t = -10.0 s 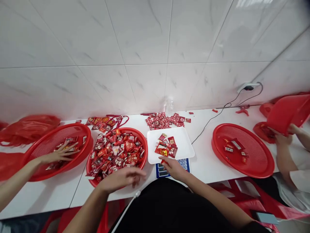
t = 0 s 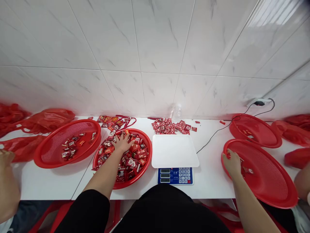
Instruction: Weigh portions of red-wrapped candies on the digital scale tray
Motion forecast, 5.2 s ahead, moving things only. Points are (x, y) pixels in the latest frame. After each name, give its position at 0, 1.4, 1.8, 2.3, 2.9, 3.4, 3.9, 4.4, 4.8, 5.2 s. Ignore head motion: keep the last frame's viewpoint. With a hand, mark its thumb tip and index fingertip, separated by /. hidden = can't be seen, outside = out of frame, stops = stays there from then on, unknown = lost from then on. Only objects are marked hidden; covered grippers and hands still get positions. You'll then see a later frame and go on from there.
bunch of red-wrapped candies: hidden (166, 150) (172, 151) (172, 151) (172, 151) (172, 151) (172, 151) (169, 148) (173, 148) (173, 148)
left hand: (134, 140)/(128, 134) (160, 148)/(159, 139) (144, 154)/(142, 142) (141, 158)/(146, 152) (136, 148)/(139, 145) (164, 154)/(162, 143) (158, 150)/(160, 144) (145, 152)/(145, 148) (140, 156)/(139, 149) (143, 158)/(144, 153)

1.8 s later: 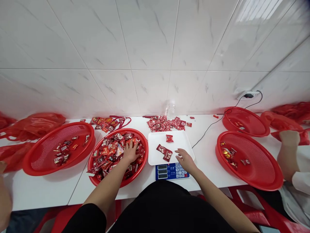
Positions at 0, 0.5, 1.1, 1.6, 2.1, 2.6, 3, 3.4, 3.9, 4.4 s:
left hand: (140, 153)/(137, 142) (137, 157)/(142, 151) (131, 148)/(134, 145) (160, 152)/(157, 141) (154, 148)/(155, 142) (140, 151)/(141, 147) (136, 156)/(134, 149) (139, 158)/(140, 153) (131, 143)/(132, 140) (161, 156)/(162, 156)
right hand: (177, 156)/(174, 152) (175, 156)/(172, 152) (178, 156)/(175, 152) (173, 159)/(171, 152) (172, 147)/(171, 141) (162, 155)/(159, 144) (176, 152)/(176, 143) (178, 147)/(176, 141) (181, 145)/(181, 141) (159, 159)/(160, 156)

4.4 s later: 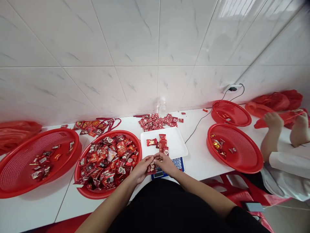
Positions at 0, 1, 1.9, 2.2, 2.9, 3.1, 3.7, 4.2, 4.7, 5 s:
bunch of red-wrapped candies: (160, 144) (158, 145) (159, 142) (161, 142) (211, 137) (221, 141) (221, 146) stops
handful of red candy packets: (151, 168) (140, 163) (140, 151) (133, 162) (139, 158) (142, 157) (156, 149) stops
left hand: (154, 157)/(156, 157) (143, 154)/(144, 152) (145, 153)/(145, 149) (139, 161)/(138, 157) (141, 156)/(139, 155) (144, 155)/(142, 155) (155, 148)/(156, 147) (135, 161)/(132, 146) (133, 158)/(137, 153) (125, 153)/(129, 150)
right hand: (153, 161)/(154, 157) (163, 152)/(161, 146) (152, 154)/(154, 141) (156, 149)/(157, 146) (216, 131)/(213, 135) (233, 138)/(228, 137) (175, 142)/(176, 137) (167, 153)/(166, 148) (167, 154)/(166, 150) (169, 154)/(167, 150)

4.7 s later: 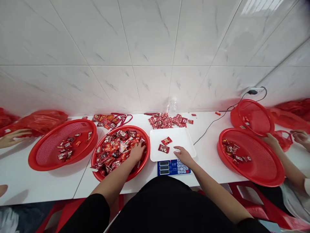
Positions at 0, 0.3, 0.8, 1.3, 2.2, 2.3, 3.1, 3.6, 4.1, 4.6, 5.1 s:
left hand: (142, 151)/(145, 147) (135, 145)/(138, 143) (155, 138)/(153, 134) (160, 141)/(159, 137) (153, 139)/(155, 135) (153, 140)/(154, 136) (158, 145)/(158, 145) (144, 149)/(145, 147) (148, 149)/(147, 153) (140, 149)/(141, 149) (142, 149)/(142, 150)
right hand: (175, 151)/(174, 147) (177, 151)/(175, 148) (176, 150)/(174, 146) (170, 148)/(168, 142) (183, 138)/(182, 135) (184, 139)/(183, 137) (168, 144)/(168, 139) (158, 153)/(159, 142) (164, 153)/(164, 142) (178, 147)/(176, 139) (159, 153)/(160, 141)

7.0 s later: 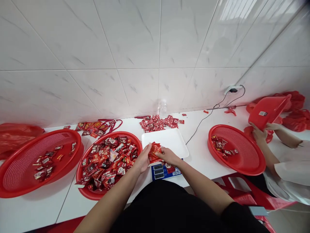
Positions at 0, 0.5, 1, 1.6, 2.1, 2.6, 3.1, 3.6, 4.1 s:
handful of red candy packets: (155, 153) (156, 156) (156, 159) (155, 154) (162, 149) (155, 157) (159, 156) (184, 142) (222, 141)
left hand: (153, 146)/(156, 145) (154, 148)/(159, 150) (154, 153)/(155, 153) (150, 150)/(150, 151) (149, 149)/(149, 149) (150, 147)/(154, 148) (156, 146)/(157, 144) (141, 153)/(137, 146) (134, 161)/(133, 152)
right hand: (155, 154)/(157, 157) (156, 145)/(155, 143) (161, 146)/(159, 138) (161, 148)/(160, 144) (164, 143)/(163, 142) (155, 150)/(152, 149) (157, 150)/(153, 152) (186, 138)/(182, 138) (228, 139)/(226, 137)

